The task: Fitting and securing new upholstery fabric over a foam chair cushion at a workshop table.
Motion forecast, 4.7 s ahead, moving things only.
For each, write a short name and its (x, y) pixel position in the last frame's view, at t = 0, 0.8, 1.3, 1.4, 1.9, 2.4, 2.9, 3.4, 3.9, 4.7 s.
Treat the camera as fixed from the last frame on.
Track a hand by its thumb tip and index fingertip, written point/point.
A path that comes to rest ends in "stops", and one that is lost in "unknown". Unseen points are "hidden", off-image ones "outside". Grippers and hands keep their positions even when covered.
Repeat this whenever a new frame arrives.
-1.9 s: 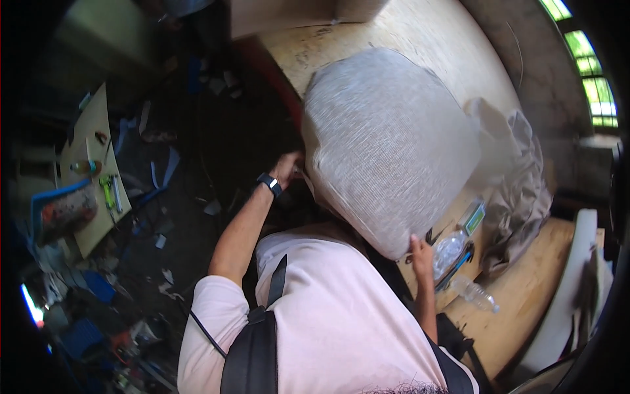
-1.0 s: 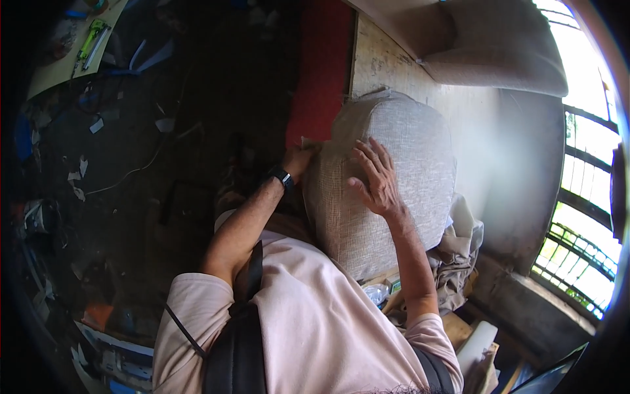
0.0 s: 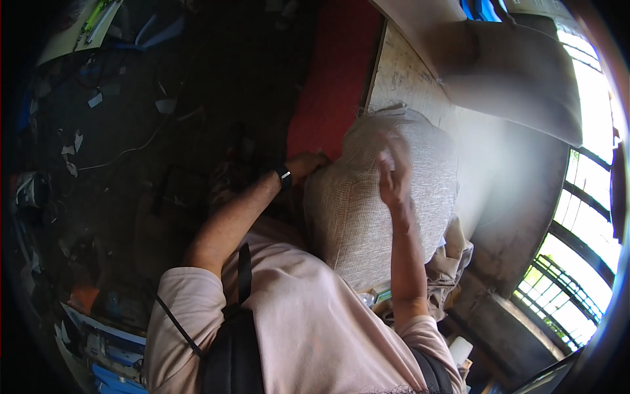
beige fabric-covered seat cushion: (379, 197) (373, 203) (366, 190) (368, 183) (369, 180) (372, 173) (378, 175) (375, 170) (370, 169) (374, 159)
left hand: (328, 160)/(330, 166) (339, 139)/(344, 148) (293, 163)/(298, 163) (292, 163)/(294, 165) (312, 122)/(312, 130) (306, 135)/(311, 135) (285, 159)/(297, 167) (296, 138)/(309, 145) (290, 124)/(297, 128) (295, 119)/(294, 130)
right hand: (373, 156)/(381, 132) (392, 192)/(419, 176) (434, 214)/(440, 217) (435, 199)/(449, 200) (435, 195)/(449, 193) (301, 180)/(306, 144) (300, 138)/(323, 140) (400, 153)/(407, 140) (412, 236)/(417, 231) (372, 192)/(395, 177)

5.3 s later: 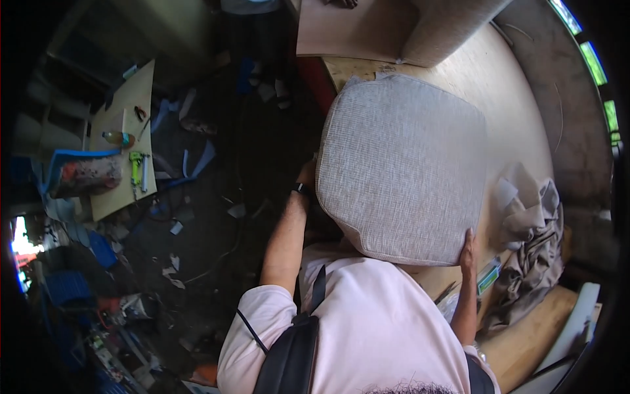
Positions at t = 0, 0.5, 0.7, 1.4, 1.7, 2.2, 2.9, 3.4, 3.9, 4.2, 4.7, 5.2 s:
beige fabric-covered seat cushion: (402, 169) (421, 175) (421, 174) (411, 171) (439, 174) (443, 178) (466, 185) (473, 187) (476, 187) (454, 175) (414, 173) (423, 176)
left hand: (322, 158)/(327, 160) (351, 173)/(352, 168) (350, 183)/(347, 172) (296, 147)/(291, 139) (367, 167)/(364, 140) (449, 197)/(462, 169) (484, 176)/(475, 172) (487, 165)/(475, 165) (480, 187)/(484, 168) (453, 183)/(461, 160) (317, 155)/(338, 164) (339, 163)/(346, 166)
right hand: (471, 230)/(469, 227) (488, 213)/(499, 207) (491, 194)/(502, 188) (394, 176)/(400, 146) (468, 183)/(478, 163) (475, 186)/(472, 186) (472, 183)/(476, 183) (488, 194)/(472, 176) (487, 195)/(472, 177) (483, 189)/(469, 175) (492, 173)/(483, 174) (504, 175)/(500, 180)

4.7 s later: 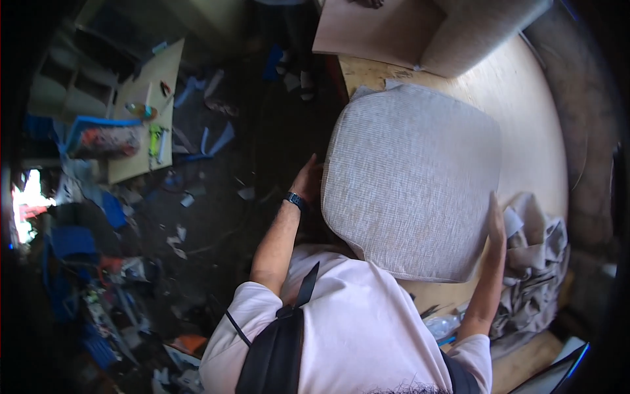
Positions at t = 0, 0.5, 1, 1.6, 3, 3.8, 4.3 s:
beige fabric-covered seat cushion: (409, 182) (419, 187) (421, 193) (424, 184) (431, 181) (417, 188) (424, 187)
left hand: (311, 153)/(333, 163) (334, 163)/(341, 166) (346, 171)/(353, 177) (363, 187)/(367, 182) (358, 169)/(358, 167) (352, 166)/(360, 174) (354, 169)/(356, 177)
right hand: (495, 194)/(486, 193) (507, 198)/(504, 202) (509, 206)/(502, 208) (504, 196)/(498, 198) (387, 179)/(408, 156) (352, 257)/(345, 232) (327, 238)/(316, 213)

